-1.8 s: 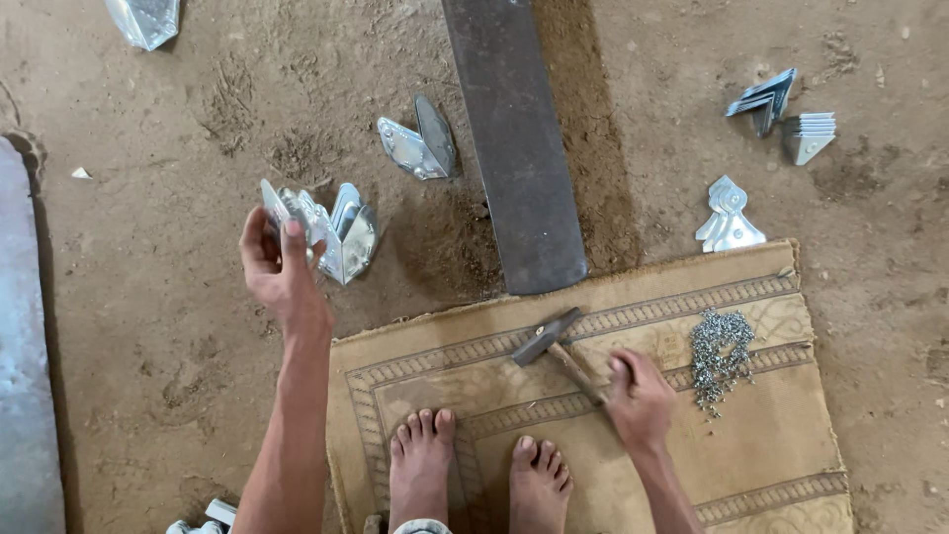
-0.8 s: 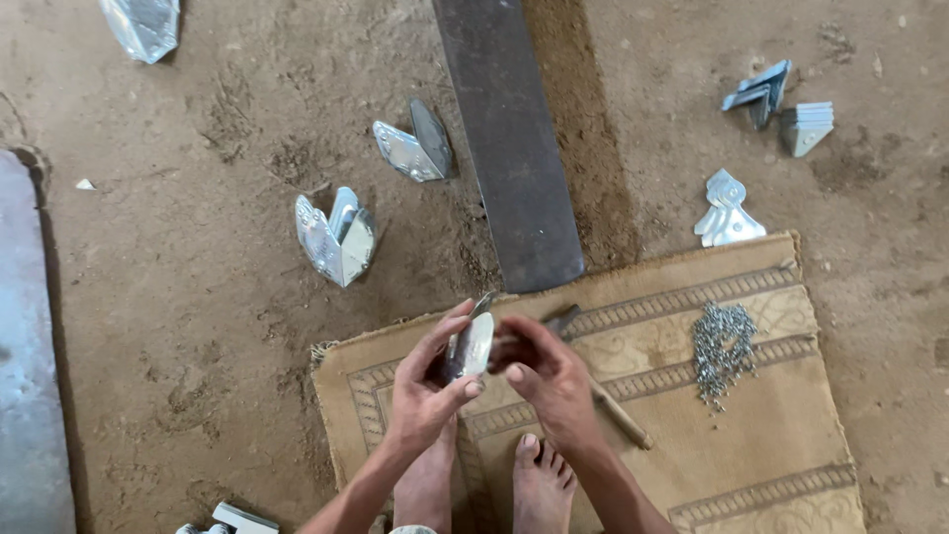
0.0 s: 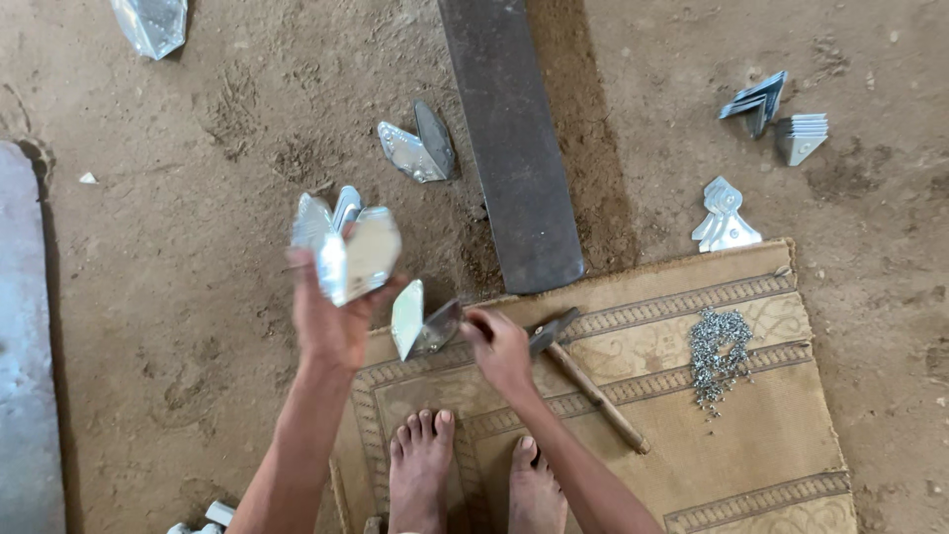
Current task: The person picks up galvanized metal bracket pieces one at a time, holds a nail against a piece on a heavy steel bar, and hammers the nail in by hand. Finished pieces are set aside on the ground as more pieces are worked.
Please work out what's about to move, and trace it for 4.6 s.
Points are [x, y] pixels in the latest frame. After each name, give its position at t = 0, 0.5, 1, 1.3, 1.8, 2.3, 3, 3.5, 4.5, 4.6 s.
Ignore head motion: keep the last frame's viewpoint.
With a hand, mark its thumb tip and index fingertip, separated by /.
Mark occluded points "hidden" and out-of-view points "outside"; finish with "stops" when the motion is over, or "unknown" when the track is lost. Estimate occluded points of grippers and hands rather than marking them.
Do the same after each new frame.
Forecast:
hammer with wooden handle: [575, 371] [554, 344] [629, 361] [605, 310] [592, 312] [598, 375] stops
folded galvanized metal bracket: [353, 257] [514, 262] [517, 262] [520, 261] [510, 254] [519, 261] [465, 296] [405, 331] [548, 257] [540, 257]
left hand: [312, 254]/[338, 225] [505, 253]/[501, 237] [503, 254]/[502, 231] [507, 249]/[509, 230] [494, 248]/[493, 228] [499, 281]/[483, 207] [435, 340]/[446, 251] [349, 402]/[395, 285] [524, 272]/[514, 199] [522, 272]/[514, 202]
right hand: [468, 323]/[467, 313] [563, 331]/[571, 313] [639, 438]/[640, 429] [626, 384]/[637, 382] [594, 374]/[604, 369] outside/[759, 512] [551, 510]/[572, 515] [625, 426]/[625, 419] [680, 418]/[685, 416] [616, 391]/[622, 386]

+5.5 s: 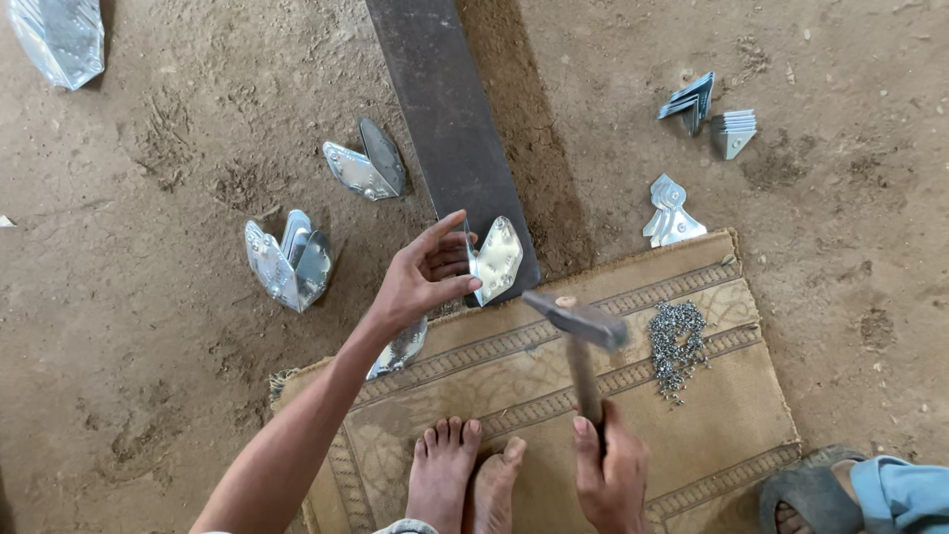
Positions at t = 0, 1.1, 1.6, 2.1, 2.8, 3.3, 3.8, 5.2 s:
hammer with wooden handle: [580, 350] [557, 358] [566, 365] [566, 365] [570, 359] [544, 323] [584, 359] [531, 353]
folded galvanized metal bracket: [492, 260] [467, 279] [468, 270] [482, 274] [478, 268] [482, 273] [486, 274] [367, 166]
folded galvanized metal bracket: [399, 347] [399, 347] [399, 347] [399, 347] [399, 347] [399, 347] [399, 347] [392, 317]
left hand: [475, 284]/[461, 214] [438, 274]/[420, 254] [451, 251]/[454, 255] [471, 258]/[467, 251] [458, 253]/[464, 252] [473, 260]/[469, 263] [474, 261]/[470, 261] [374, 297]/[382, 289]
right hand: [582, 427]/[580, 419] [561, 402]/[567, 399] [682, 382]/[692, 386] [685, 379]/[685, 370] [596, 412]/[605, 408] [573, 407]/[584, 401] [602, 415]/[620, 403] [674, 403]/[683, 406]

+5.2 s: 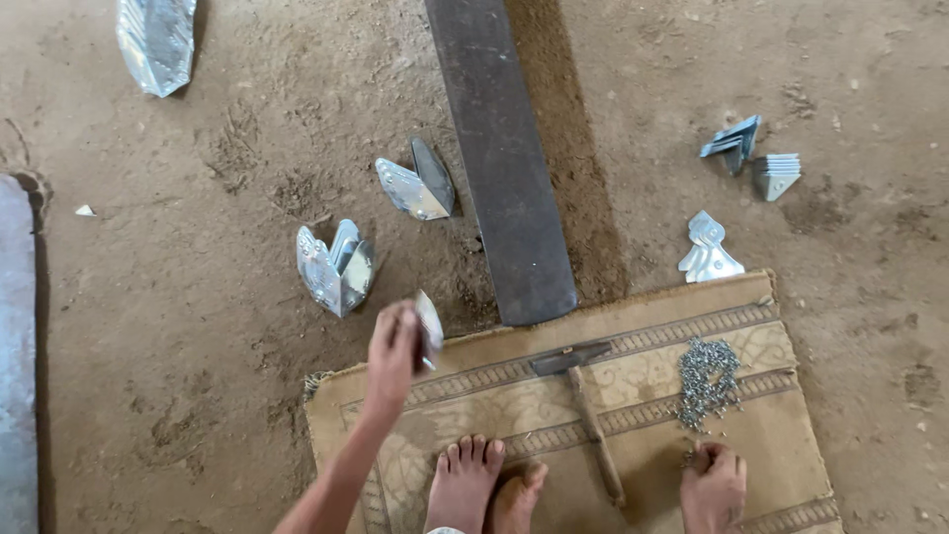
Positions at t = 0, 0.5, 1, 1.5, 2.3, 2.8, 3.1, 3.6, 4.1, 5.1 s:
hammer with wooden handle: [584, 403] [584, 403] [592, 397] [583, 343] [583, 392] [575, 358] [583, 366] [663, 443] [789, 480] [603, 377]
folded galvanized metal bracket: [426, 329] [507, 291] [505, 285] [514, 300] [512, 305] [525, 283] [524, 282] [531, 287] [532, 283] [470, 259]
left hand: [410, 308]/[417, 301] [494, 294]/[488, 271] [491, 286]/[489, 269] [495, 285]/[500, 267] [499, 361]/[478, 295] [514, 331]/[488, 259] [503, 311]/[487, 233] [519, 326]/[507, 246] [519, 327]/[514, 248] [488, 292]/[466, 277]
right hand: [700, 444]/[709, 448] [555, 353]/[564, 352] [603, 456]/[614, 449] [596, 422]/[601, 424] [612, 442]/[619, 437] [572, 375]/[575, 371] [559, 373]/[575, 366] [622, 476]/[617, 468] [680, 488]/[673, 460] [688, 437]/[693, 440]

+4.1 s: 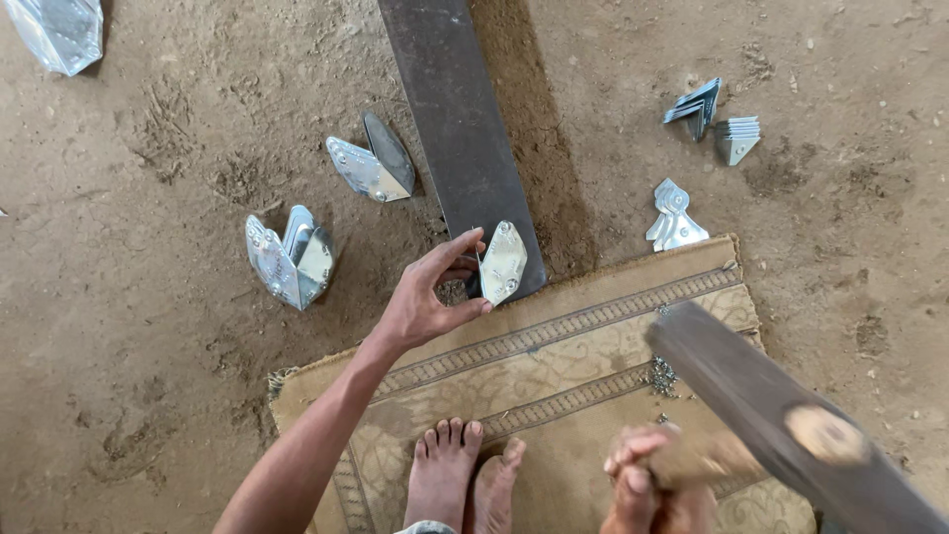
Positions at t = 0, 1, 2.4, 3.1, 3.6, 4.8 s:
hammer with wooden handle: [756, 442] [574, 356] [574, 356] [574, 356] [570, 326] [559, 316]
folded galvanized metal bracket: [500, 263] [435, 241] [423, 277] [463, 260] [482, 259] [484, 258]
left hand: [489, 308]/[479, 227] [455, 274]/[433, 260] [390, 252]/[411, 249] [450, 271]/[416, 249] [466, 245]/[463, 235] [481, 246]/[470, 241]
right hand: [654, 456]/[646, 429] [660, 402]/[665, 404] [629, 389]/[630, 382] [560, 374]/[559, 366] [550, 348]/[574, 321] [576, 380]/[590, 370]

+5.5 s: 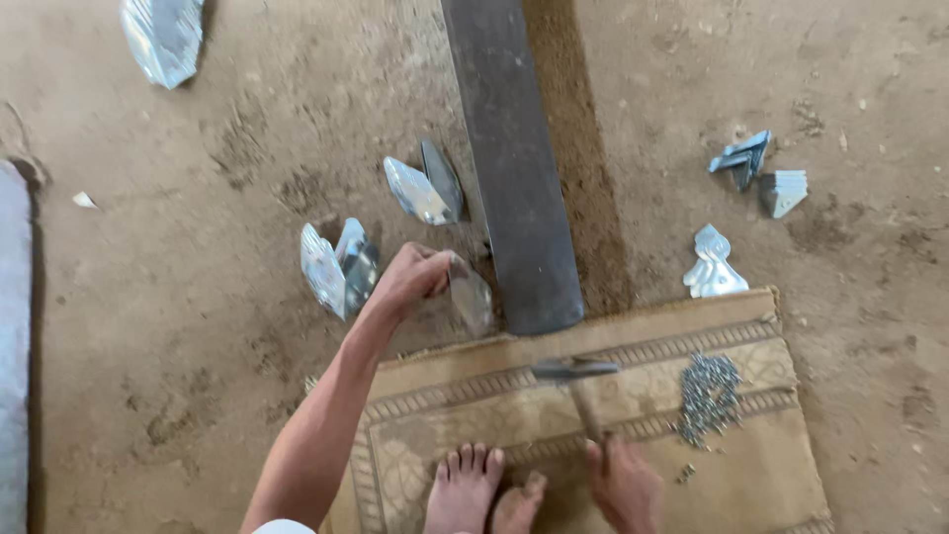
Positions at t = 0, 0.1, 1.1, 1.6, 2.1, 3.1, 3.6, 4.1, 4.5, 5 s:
hammer with wooden handle: [581, 396] [603, 382] [602, 377] [599, 381] [631, 418] [581, 388] [582, 369] [584, 384] [646, 424] [610, 375]
folded galvanized metal bracket: [463, 291] [438, 205] [426, 185] stops
folded galvanized metal bracket: hidden hidden [420, 267] [507, 299] [516, 306] [516, 302] [537, 289] [537, 291] [545, 292] [546, 292]
left hand: [457, 248]/[455, 272] [427, 202]/[430, 229] [365, 235]/[418, 228] [497, 298]/[497, 273] [502, 295]/[510, 272] [503, 357]/[482, 293] [526, 342]/[518, 267] [515, 322]/[506, 248] [530, 334]/[525, 262] [533, 333]/[530, 261]
right hand: [591, 443]/[608, 442] [631, 422]/[653, 417] [639, 403]/[649, 403] [608, 417]/[631, 405] [616, 459]/[621, 454] [631, 428]/[632, 434] [588, 383]/[595, 379] [592, 425]/[615, 410] [616, 463]/[612, 449] [594, 436]/[604, 434]

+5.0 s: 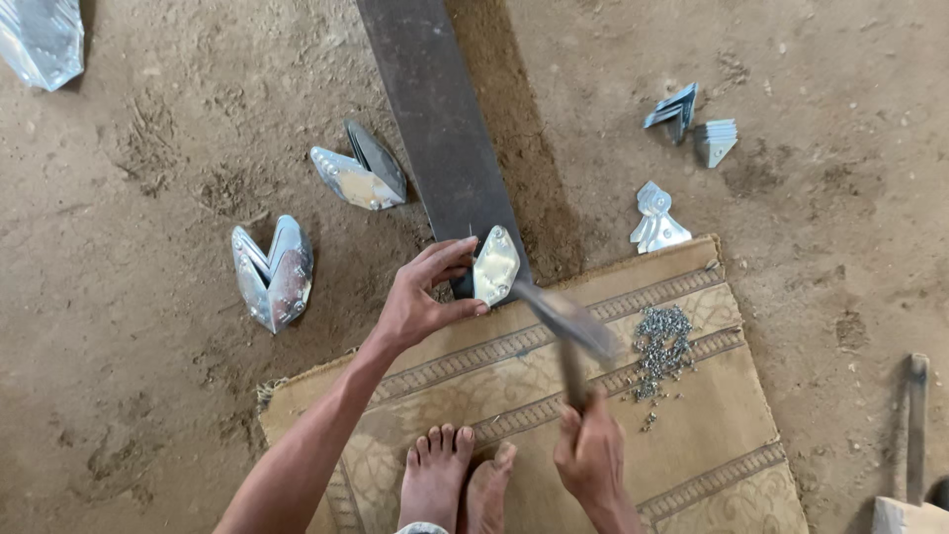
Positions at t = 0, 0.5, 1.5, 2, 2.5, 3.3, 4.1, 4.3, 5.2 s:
hammer with wooden handle: [568, 341] [609, 414] [549, 385] [536, 357] [583, 385] [693, 399] [557, 377] stops
folded galvanized metal bracket: [494, 267] [493, 266] [476, 281] [470, 276] [475, 276] [475, 275] [360, 179] stops
folded galvanized metal bracket: hidden hidden hidden hidden hidden hidden [272, 275] [277, 260] [474, 287]
left hand: [485, 310]/[474, 238] [486, 311]/[475, 239] [461, 266]/[454, 256] [456, 263]/[455, 250] [465, 260]/[457, 258] [465, 261]/[457, 258] [352, 183]/[342, 165] [302, 283]/[254, 253] [463, 280]/[464, 259]
right hand: [558, 403]/[568, 398] [558, 395]/[569, 387] [593, 369]/[596, 365] [531, 393]/[553, 368] [571, 432]/[571, 422] [621, 460]/[626, 438] [646, 386]/[658, 383] [645, 399]/[660, 390] [612, 392]/[627, 390]

